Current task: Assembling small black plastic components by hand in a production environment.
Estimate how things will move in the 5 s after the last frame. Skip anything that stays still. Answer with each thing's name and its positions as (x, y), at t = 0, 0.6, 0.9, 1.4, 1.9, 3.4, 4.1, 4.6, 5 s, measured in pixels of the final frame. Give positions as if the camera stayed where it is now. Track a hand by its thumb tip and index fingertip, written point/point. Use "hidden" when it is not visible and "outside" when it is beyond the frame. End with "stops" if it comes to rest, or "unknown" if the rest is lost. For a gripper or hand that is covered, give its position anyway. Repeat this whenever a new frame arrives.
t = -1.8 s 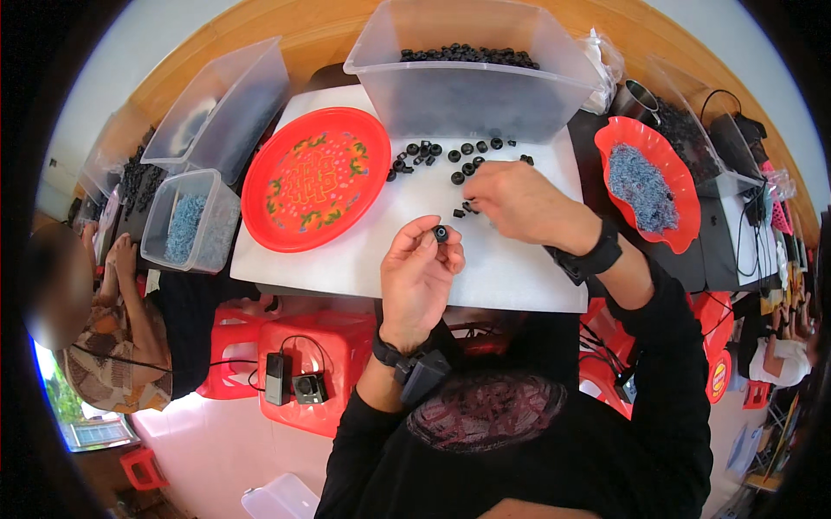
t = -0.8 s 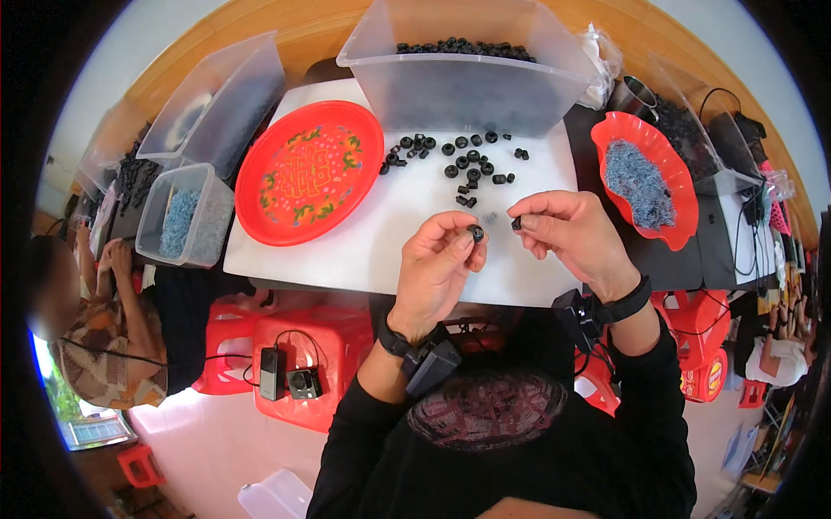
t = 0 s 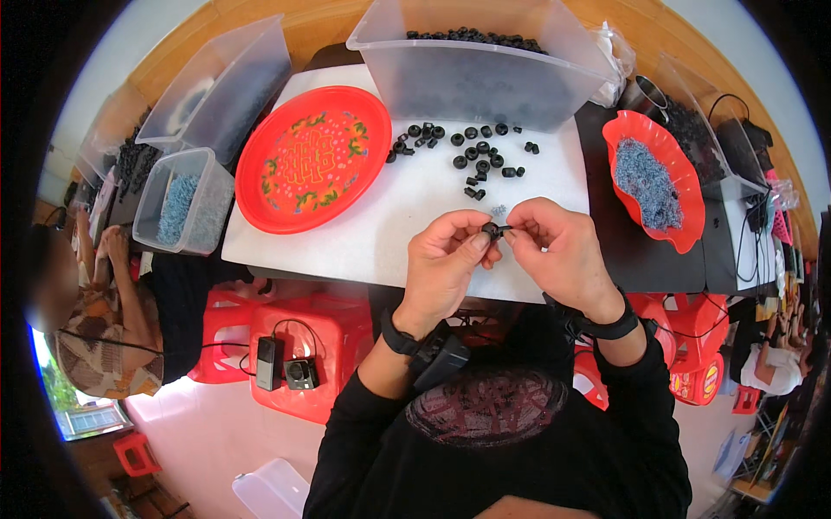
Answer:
round black plastic housing: (490, 231) (493, 235) (496, 242) (493, 249) (488, 249) hidden hidden hidden hidden
small black plastic plunger: (503, 230) (502, 235) (505, 242) (501, 248) (496, 249) hidden hidden hidden hidden
left hand: (483, 239)/(488, 219) (488, 243)/(491, 227) (488, 251)/(493, 238) (488, 255)/(491, 245) (483, 255)/(486, 245) (516, 236)/(520, 218) (446, 221)/(442, 206) (460, 215)/(459, 200) (461, 218)/(460, 207)
right hand: (516, 233)/(513, 224) (517, 239)/(514, 231) (514, 246)/(516, 243) (512, 249)/(511, 247) (502, 252)/(501, 245) (504, 254)/(491, 259) (577, 55)/(568, 41) (511, 189)/(506, 184) (517, 176)/(513, 169)

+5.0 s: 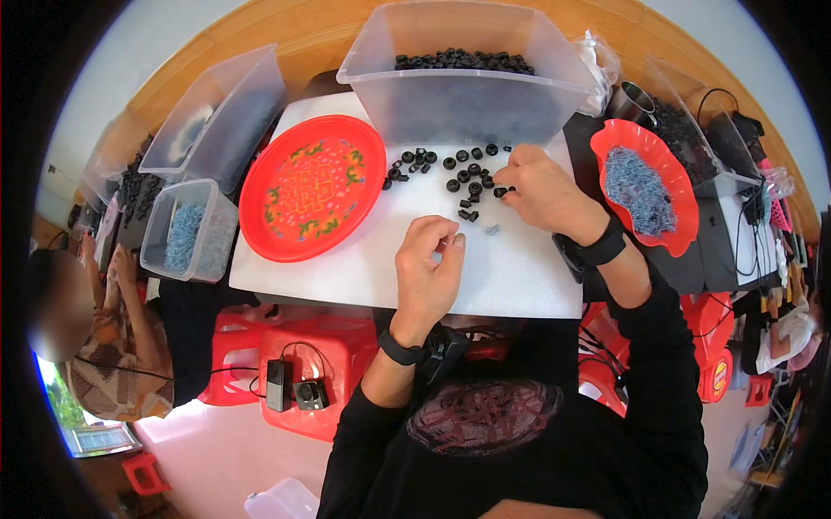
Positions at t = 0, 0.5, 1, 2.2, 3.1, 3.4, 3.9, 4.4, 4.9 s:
round black plastic housing: (500, 192) (469, 247) (445, 247) hidden hidden hidden hidden hidden hidden
tangle of tiny metal springs: (492, 230) hidden hidden (506, 230) (513, 228) (512, 225) (506, 228) (509, 229) hidden
left hand: (458, 239)/(456, 229) (475, 253)/(472, 226) (451, 259)/(442, 235) (502, 237)/(501, 227) (503, 236)/(503, 229) (505, 234)/(503, 231) (501, 229)/(496, 230) (508, 240)/(506, 236) (491, 229)/(487, 227)
right hand: (510, 194)/(506, 188) (480, 244)/(477, 237) (488, 218)/(487, 214) (512, 232)/(510, 237) (518, 218)/(521, 245) (521, 212)/(517, 237) (512, 224)/(510, 239) (513, 219)/(516, 241) (512, 229)/(512, 235)

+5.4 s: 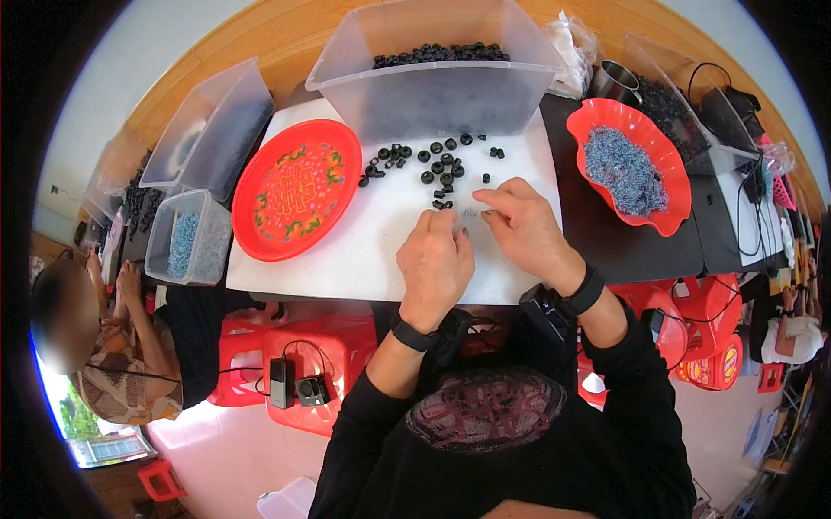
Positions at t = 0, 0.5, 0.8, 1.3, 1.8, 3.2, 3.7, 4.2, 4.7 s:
round black plastic housing: hidden hidden hidden hidden hidden (420, 230) (439, 260) (459, 270) (441, 248)
tiny metal spring: hidden hidden hidden hidden hidden (486, 215) (467, 253) hidden hidden
left hand: (458, 234)/(453, 219) (462, 234)/(457, 221) (464, 228)/(460, 214) (466, 241)/(469, 225) (468, 233)/(464, 233) (414, 237)/(427, 208) (443, 271)/(433, 250) (468, 283)/(456, 254) (444, 257)/(441, 241)
right hand: (490, 215)/(478, 198) (482, 214)/(481, 208) (486, 202)/(485, 201) (472, 229)/(469, 234) (475, 227)/(475, 245) (494, 220)/(490, 217) (481, 258)/(478, 248) (490, 288)/(481, 269) (509, 246)/(492, 222)

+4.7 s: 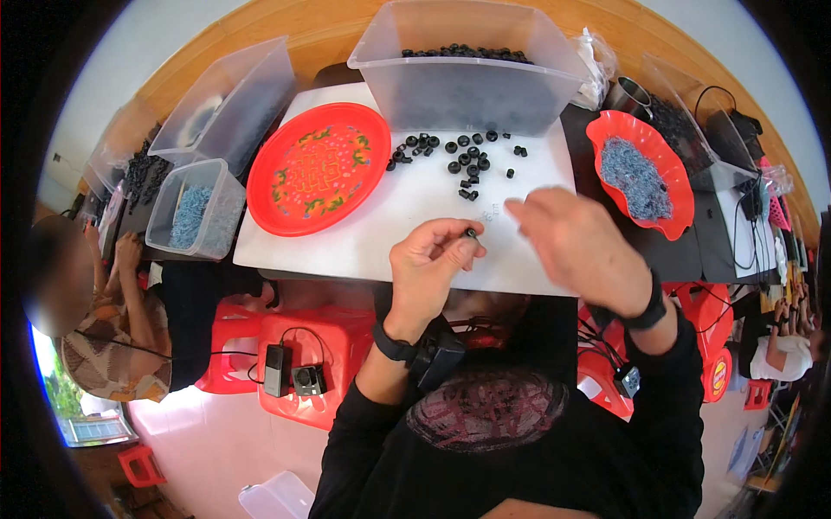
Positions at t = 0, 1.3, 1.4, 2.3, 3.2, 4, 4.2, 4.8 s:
round black plastic housing: (470, 234) (476, 227) (480, 227) (480, 230) (492, 240) (497, 241) (489, 240) (499, 242)
small black plastic plunger: (510, 173) (511, 216) (508, 217) (494, 226) (500, 238) (503, 241) (496, 240) (505, 243)
left hand: (472, 242)/(470, 227) (463, 224)/(474, 212) (467, 226)/(476, 212) (472, 234)/(475, 224) (486, 245)/(488, 232) (493, 247)/(498, 235) stops
right hand: (537, 235)/(522, 212) (516, 214)/(507, 211) (513, 215)/(506, 213) (505, 228)/(502, 219) (511, 238)/(508, 232) (509, 241)/(512, 240) (503, 238)/(504, 234) (505, 244)/(484, 241)

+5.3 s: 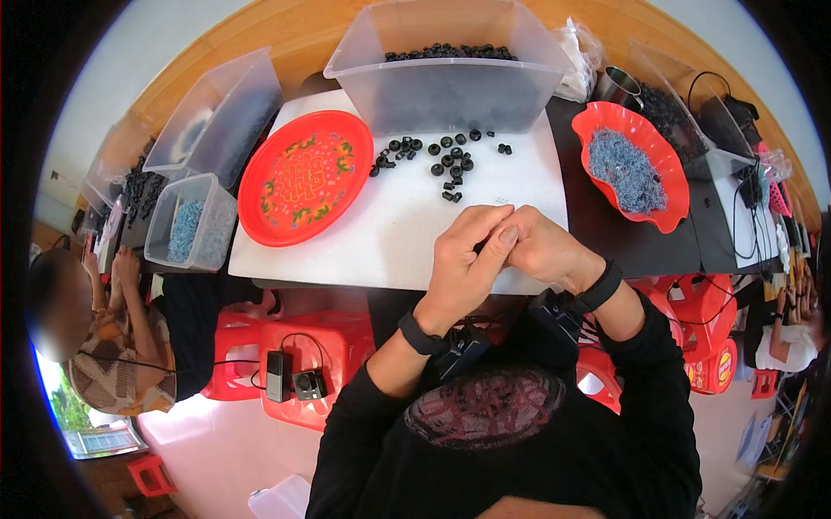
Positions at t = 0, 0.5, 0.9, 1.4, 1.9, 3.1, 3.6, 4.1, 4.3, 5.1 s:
round black plastic housing: (467, 163) (467, 163) (467, 163) (467, 163) (467, 163) (446, 227) (461, 242) (477, 254) (478, 254) (453, 238)
tiny metal spring: hidden hidden hidden hidden hidden hidden (490, 217) (483, 251) (485, 252) hidden
left hand: (509, 232)/(508, 211) (510, 223)/(509, 222) (505, 223)/(500, 216) (423, 221)/(423, 210) (442, 211)/(443, 184) (450, 234)/(447, 221) (466, 250)/(462, 232) (479, 261)/(462, 224) (480, 263)/(465, 226) (458, 248)/(453, 234)
right hand: (489, 249)/(472, 257) (498, 249)/(484, 256) (497, 240)/(487, 247) (534, 54)/(526, 34) (510, 155)/(502, 145) (511, 200)/(509, 198) (499, 224)/(498, 218) (490, 252)/(479, 243) (497, 254)/(484, 242) (479, 198)/(475, 186)

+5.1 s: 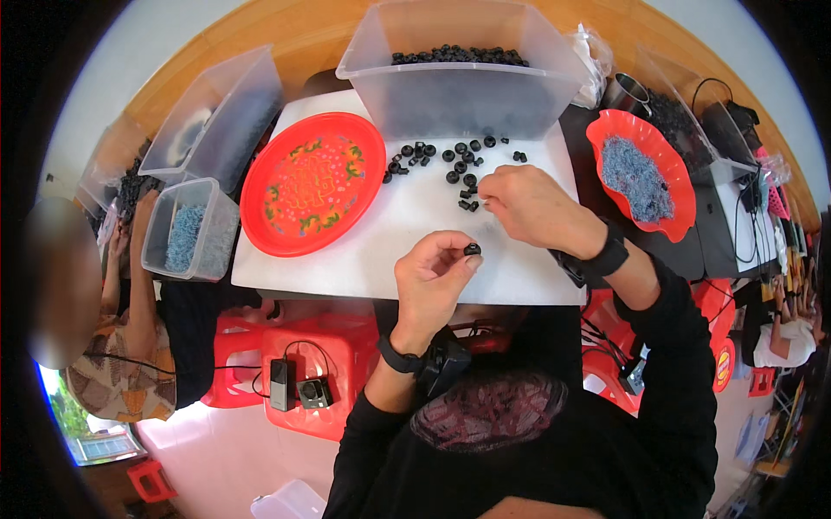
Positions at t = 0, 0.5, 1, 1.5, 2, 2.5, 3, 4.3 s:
round black plastic housing: (471, 249) (461, 240) (496, 244) (499, 249) (496, 249) (494, 247) (496, 256) (510, 257)
small black plastic plunger: (474, 206) (490, 223) (508, 243) (512, 241) (511, 244) (504, 247) (504, 256) (515, 257)
left hand: (475, 259)/(471, 245) (463, 250)/(459, 231) (490, 253)/(494, 233) (490, 257)/(493, 241) (490, 255)/(491, 239) (489, 254)/(492, 239) (492, 265)/(495, 250) (500, 260)/(504, 246)
right hand: (495, 208)/(491, 195) (485, 208)/(490, 201) (512, 239)/(505, 237) (523, 245)/(517, 236) (526, 247)/(522, 237) (523, 252)/(521, 246) (516, 259)/(512, 251) (521, 257)/(490, 246)

